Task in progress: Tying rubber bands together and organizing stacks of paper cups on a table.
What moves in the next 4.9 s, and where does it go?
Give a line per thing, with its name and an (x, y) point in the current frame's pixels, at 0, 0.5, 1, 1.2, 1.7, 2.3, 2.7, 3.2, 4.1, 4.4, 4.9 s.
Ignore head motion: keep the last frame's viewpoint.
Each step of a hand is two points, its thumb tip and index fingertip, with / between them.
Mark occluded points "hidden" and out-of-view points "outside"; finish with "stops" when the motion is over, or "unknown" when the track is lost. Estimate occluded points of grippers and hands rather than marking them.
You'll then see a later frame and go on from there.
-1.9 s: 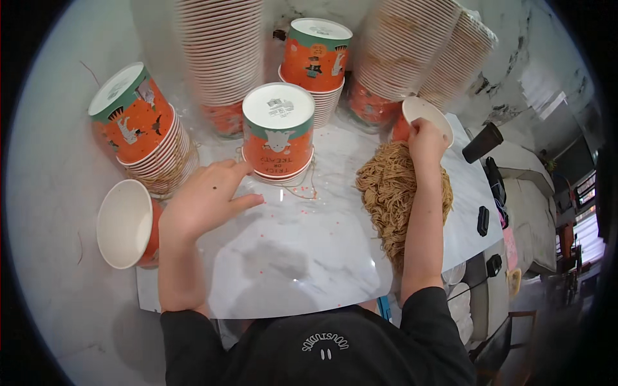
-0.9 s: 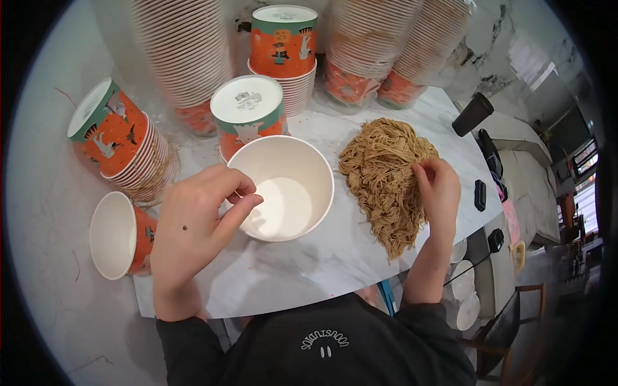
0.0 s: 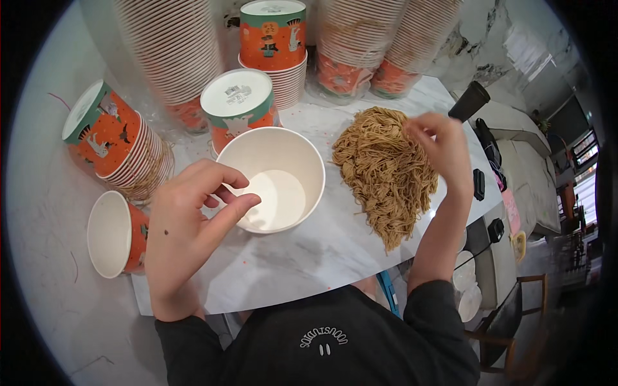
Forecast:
orange paper bucket with white interior: (270, 179) (270, 179) (270, 179) (270, 179) (270, 179) (270, 179) (270, 179) (270, 179) (266, 179) (272, 180) (258, 200)
piece of tan twine: (408, 133) (367, 158) (301, 197) (303, 194) (318, 221) (325, 236) (332, 230) (325, 248) (315, 184) (313, 185) (297, 188)
left hand: (249, 201)/(236, 187) (263, 208)/(260, 159) (285, 218)/(290, 208) (281, 209)/(280, 195) (300, 229)/(303, 201) (319, 280)/(318, 261) (323, 260)/(321, 248) (304, 266)/(312, 254) (289, 211)/(297, 167) (291, 219)/(295, 171) (280, 197)/(290, 180)
right hand: (410, 124)/(406, 121) (320, 155)/(315, 152) (316, 199)/(310, 189) (323, 199)/(314, 187) (334, 208)/(327, 197) (330, 239)/(334, 239) (333, 245)/(332, 244) (320, 261)/(322, 239) (322, 192)/(324, 182) (313, 191)/(317, 182) (305, 196)/(307, 186)

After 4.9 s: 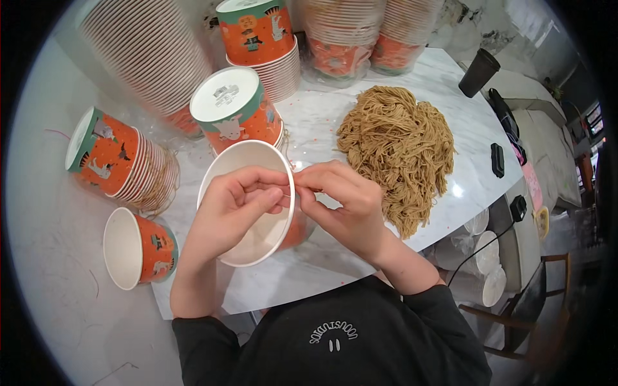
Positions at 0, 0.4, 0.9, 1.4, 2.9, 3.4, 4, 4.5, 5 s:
orange paper bucket with white interior: (255, 203) (241, 200) (238, 194) (251, 235) (259, 229) (272, 233) (279, 235) (281, 233) (282, 225)
piece of tan twine: (295, 185) (288, 189) (283, 186) (256, 172) (246, 145) (265, 159) (260, 157) (266, 151) (268, 155)
left hand: (277, 196)/(287, 177) (277, 191)/(276, 189) (273, 196)/(271, 178) (261, 185)/(252, 158) (237, 161)/(242, 160) (254, 163)/(259, 164) (261, 159)/(264, 163) (262, 159)/(266, 162) (266, 161)/(264, 152)
right hand: (304, 192)/(304, 182) (299, 196)/(294, 182) (290, 192)/(290, 186) (265, 176)/(264, 174) (296, 133)/(305, 126) (275, 164)/(271, 155) (281, 150)/(259, 145) (283, 152)/(275, 145) (277, 147)/(272, 140)

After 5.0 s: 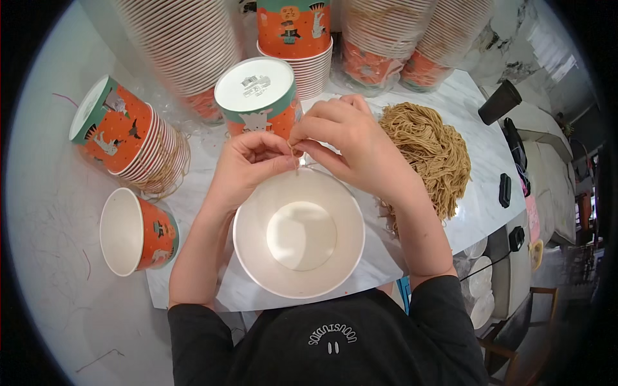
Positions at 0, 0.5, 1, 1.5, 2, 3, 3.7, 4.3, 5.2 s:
orange paper bucket with white interior: (299, 232) (300, 234) (297, 240) (291, 246) (294, 252) (299, 249) (301, 249) (295, 247) (283, 246)
piece of tan twine: (295, 156) (295, 160) (299, 167) (282, 171) (289, 175) (292, 168) (287, 170) (286, 165) (276, 168)
left hand: (290, 162)/(289, 152) (294, 162)/(288, 129) (282, 170)/(287, 160) (278, 168)/(275, 170) (282, 157)/(283, 170) (280, 151)/(289, 160) (277, 152)/(290, 161) (280, 161)/(287, 159) (264, 152)/(263, 152)
right hand: (307, 150)/(304, 143) (300, 160)/(304, 152) (301, 160)/(299, 151) (290, 175)/(291, 171) (302, 180)/(302, 171) (299, 166)/(302, 157) (295, 163)/(297, 153) (291, 165)/(288, 153) (290, 182)/(293, 175)

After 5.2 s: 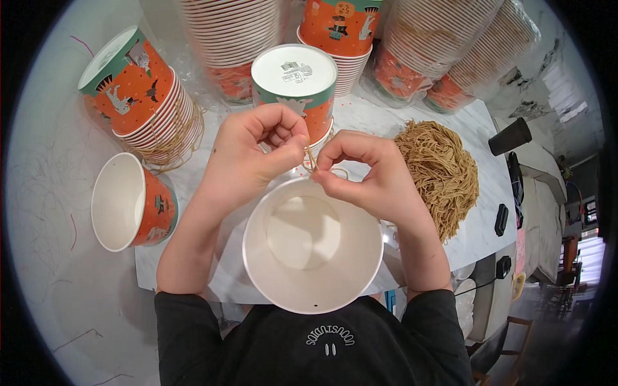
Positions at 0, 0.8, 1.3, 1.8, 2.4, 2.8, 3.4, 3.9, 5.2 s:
orange paper bucket with white interior: (313, 243) (309, 238) (301, 251) (301, 251) (301, 251) (301, 251) (301, 251) (304, 252) (265, 212)
piece of tan twine: (311, 161) (309, 147) (297, 162) (329, 132) (332, 162) (328, 156) (324, 166) (323, 182) (276, 203)
left hand: (301, 142)/(299, 142) (305, 132)/(293, 123) (294, 135)/(267, 139) (279, 144)/(278, 138) (308, 163)/(315, 133) (315, 158)/(322, 161) (310, 161)/(303, 188) (291, 308)/(320, 263) (299, 273)/(298, 218)
right hand: (322, 178)/(327, 171) (312, 154)/(311, 146) (305, 180)/(293, 171) (422, 95)/(404, 96) (361, 147)/(350, 161) (344, 154)/(334, 148) (328, 181)/(326, 165) (363, 180)/(367, 169) (317, 245)/(319, 240)

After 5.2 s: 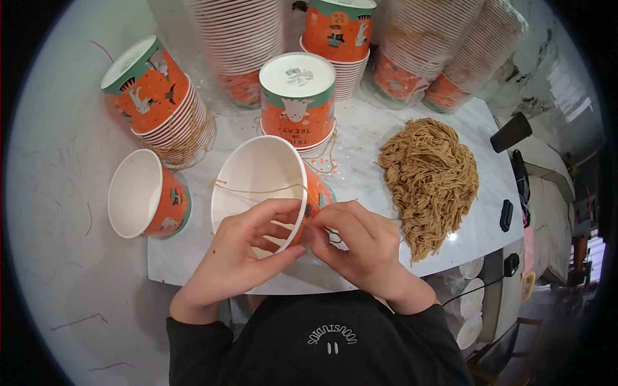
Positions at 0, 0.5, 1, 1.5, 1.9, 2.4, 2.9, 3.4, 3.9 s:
orange paper bucket with white interior: (270, 199) (269, 218) (284, 207) (286, 219) (320, 256) (337, 250) (325, 244) (324, 238) (323, 238)
piece of tan twine: (280, 189) (297, 191) (315, 183) (328, 173) (312, 260) (334, 228) (292, 257) (292, 252) (294, 246)
left hand: (301, 255)/(300, 204) (304, 229)/(310, 220) (318, 219)/(315, 220) (336, 215)/(335, 208) (331, 192)/(334, 169) (321, 178)/(318, 175) (298, 169)/(294, 164) (299, 171)/(297, 157) (297, 167)/(296, 155)
right hand: (318, 229)/(319, 221) (325, 225)/(324, 217) (358, 218)/(357, 209) (342, 217)/(346, 193) (345, 202)/(344, 192) (339, 199)/(334, 190) (317, 175)/(318, 167) (315, 166)/(312, 164) (316, 164)/(317, 149)

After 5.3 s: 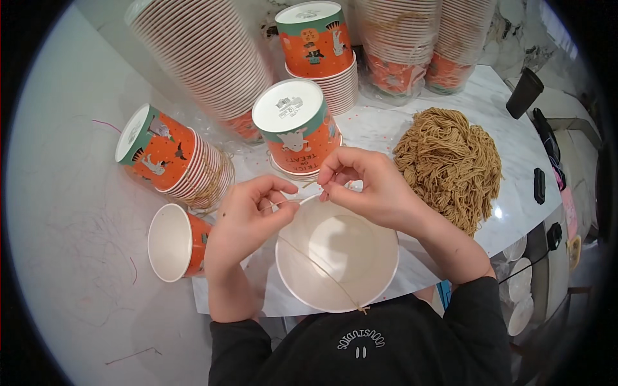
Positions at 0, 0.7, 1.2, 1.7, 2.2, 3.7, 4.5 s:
orange paper bucket with white interior: (337, 252) (341, 262) (348, 265) (346, 266) (342, 265) (340, 269) (335, 258)
piece of tan twine: (317, 265) (331, 259) (325, 279) (331, 275) (335, 259) (318, 270) (328, 259)
left hand: (291, 208)/(292, 195) (302, 211)/(297, 202) (309, 206)/(306, 198) (314, 200)/(310, 197) (314, 191)/(312, 191) (316, 204)/(321, 202) (313, 192)/(310, 183)
right hand: (330, 190)/(326, 183) (328, 204)/(325, 194) (330, 210)/(324, 205) (318, 221)/(324, 208) (318, 209)/(327, 200) (323, 211)/(323, 203) (324, 184)/(324, 179)

